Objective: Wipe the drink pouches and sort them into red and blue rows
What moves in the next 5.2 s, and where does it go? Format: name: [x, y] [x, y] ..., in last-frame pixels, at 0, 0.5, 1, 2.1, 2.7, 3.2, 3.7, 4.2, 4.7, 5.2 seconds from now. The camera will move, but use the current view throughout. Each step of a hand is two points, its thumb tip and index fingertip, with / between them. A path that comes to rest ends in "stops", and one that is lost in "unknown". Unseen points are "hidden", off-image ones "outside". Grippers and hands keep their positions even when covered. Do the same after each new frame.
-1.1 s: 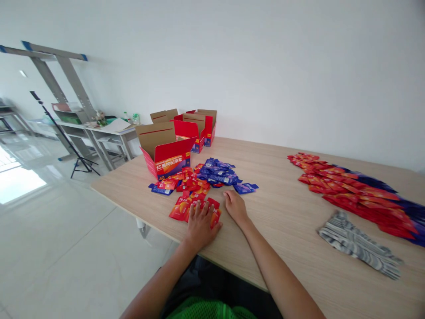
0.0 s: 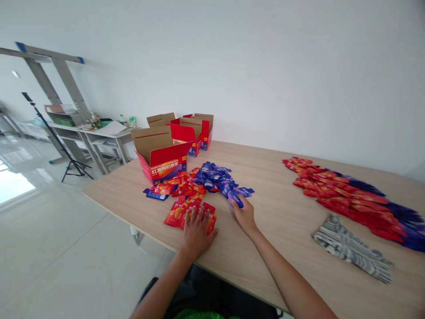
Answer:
blue drink pouch: [234, 197] [241, 215] [242, 220] [276, 238] [293, 250] [300, 257] stops
blue drink pouch: [245, 191] [245, 191] [245, 191] [245, 191] [245, 191] [245, 191] [245, 191] [234, 190] [241, 217] [236, 217]
left hand: [215, 229]/[210, 212] [236, 232]/[227, 216] [239, 228]/[236, 234] [242, 232]/[241, 232] [244, 234]/[242, 238] [241, 231]/[240, 238] [238, 227]/[236, 236] [240, 234]/[238, 241] [240, 228]/[236, 226] [240, 228]/[230, 215]
right hand: [232, 199]/[232, 196] [240, 217]/[239, 215] [245, 211]/[244, 224] [276, 227]/[285, 240] [282, 256]/[287, 238] [264, 274]/[272, 248] outside/[223, 283] [227, 193]/[239, 185] [237, 223]/[235, 215] [242, 229]/[252, 213]

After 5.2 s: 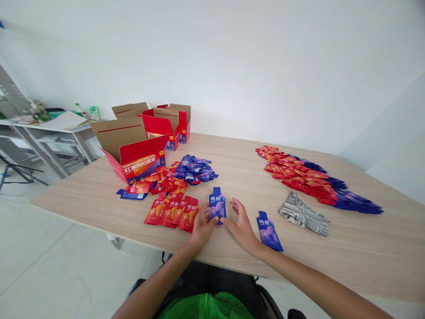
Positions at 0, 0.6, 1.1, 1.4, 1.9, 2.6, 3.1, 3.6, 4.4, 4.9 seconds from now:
blue drink pouch: [217, 206] [221, 209] [214, 207] [218, 208] [220, 218] [217, 221] [217, 221] [213, 233] [283, 226] [281, 232]
left hand: [220, 216]/[211, 205] [220, 214]/[219, 225] [212, 209]/[212, 223] [217, 213]/[217, 227] [216, 213]/[210, 227] [214, 210]/[212, 223] [213, 210]/[208, 224] [209, 207]/[204, 219] [211, 208]/[210, 224] [214, 211]/[211, 226]
right hand: [223, 217]/[231, 200] [222, 215]/[218, 218] [215, 222]/[215, 233] [219, 219]/[218, 231] [225, 218]/[224, 232] [222, 216]/[220, 226] [223, 216]/[220, 226] [214, 226]/[220, 236] [282, 219]/[284, 230] [277, 227]/[289, 238]

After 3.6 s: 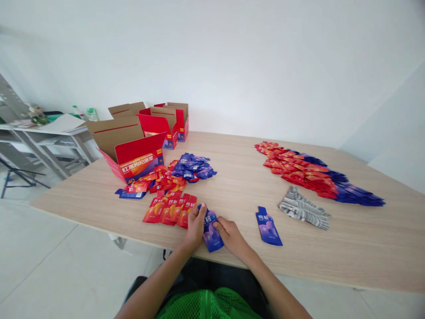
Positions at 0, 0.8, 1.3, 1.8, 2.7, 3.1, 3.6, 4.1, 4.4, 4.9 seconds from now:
blue drink pouch: [211, 229] [281, 221] [280, 226] stops
red drink pouch: hidden hidden hidden [139, 182] [139, 182] [147, 182] [141, 182] [131, 180] [144, 181] [181, 186]
left hand: [207, 204]/[202, 216] [208, 205]/[208, 221] [211, 207]/[209, 223] [218, 215]/[210, 230] [159, 185]/[147, 171] [156, 186]/[151, 180] [149, 183]/[150, 180] [139, 184]/[138, 178] [147, 193]/[149, 187] [181, 207]/[186, 208]
right hand: [213, 222]/[218, 232] [280, 214]/[283, 224] [277, 222]/[289, 232] unknown

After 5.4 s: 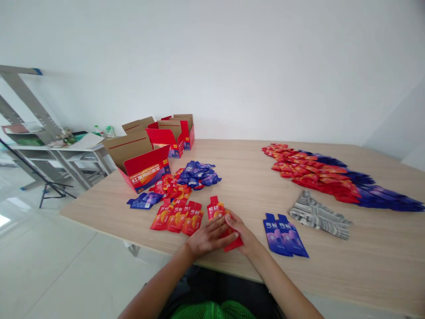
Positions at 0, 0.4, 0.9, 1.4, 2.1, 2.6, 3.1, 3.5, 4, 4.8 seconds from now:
left hand: [224, 239]/[235, 235] [225, 246]/[214, 211] [221, 223]/[216, 211] [215, 223]/[214, 208] [217, 221]/[214, 218] [217, 224]/[216, 212] [217, 227]/[215, 211] [216, 222]/[214, 213] [217, 225]/[215, 229] unknown
right hand: [226, 217]/[220, 211] [223, 214]/[223, 209] [218, 216]/[223, 208] [227, 210]/[231, 207] [222, 213]/[219, 216] [228, 210]/[232, 201] stops

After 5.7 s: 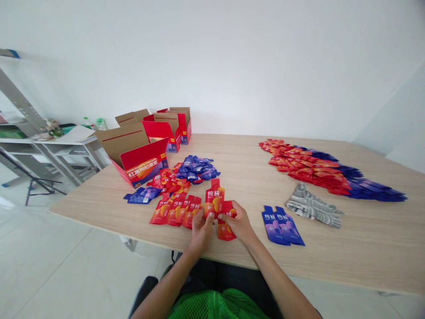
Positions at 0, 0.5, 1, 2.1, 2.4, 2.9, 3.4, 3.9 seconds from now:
red drink pouch: [214, 200] [213, 203] [210, 210] [202, 213] stops
red drink pouch: [226, 223] [227, 227] [225, 236] [222, 216] [218, 210] [219, 216] [222, 222] [220, 209]
left hand: [213, 212]/[211, 221] [212, 214]/[209, 217] [210, 219]/[210, 215] [227, 255]/[228, 224] [220, 239]/[228, 222] [222, 232]/[215, 211] [226, 237]/[222, 219] [218, 224]/[212, 215]
right hand: [217, 213]/[222, 209] [221, 208]/[224, 211] [216, 211]/[216, 215] [225, 206]/[224, 200] [219, 209]/[220, 199] [224, 208]/[225, 203] [220, 212]/[218, 210] [223, 207]/[220, 205]

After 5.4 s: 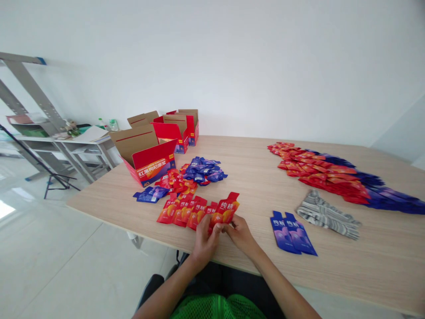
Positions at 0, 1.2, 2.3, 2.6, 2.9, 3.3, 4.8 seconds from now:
red drink pouch: [225, 210] [221, 217] [215, 222] stops
red drink pouch: hidden hidden hidden hidden hidden [188, 184] [208, 208]
left hand: [220, 226]/[217, 227] [202, 211]/[203, 211] [184, 209]/[174, 200] [188, 212]/[176, 202] [187, 213]/[179, 203] [187, 214]/[179, 204] [219, 228]/[202, 208]
right hand: [219, 222]/[221, 226] [224, 217]/[225, 209] [192, 281]/[193, 277] [199, 257]/[194, 249] [193, 194]/[186, 190] [189, 189]/[191, 178] [217, 235]/[218, 212]

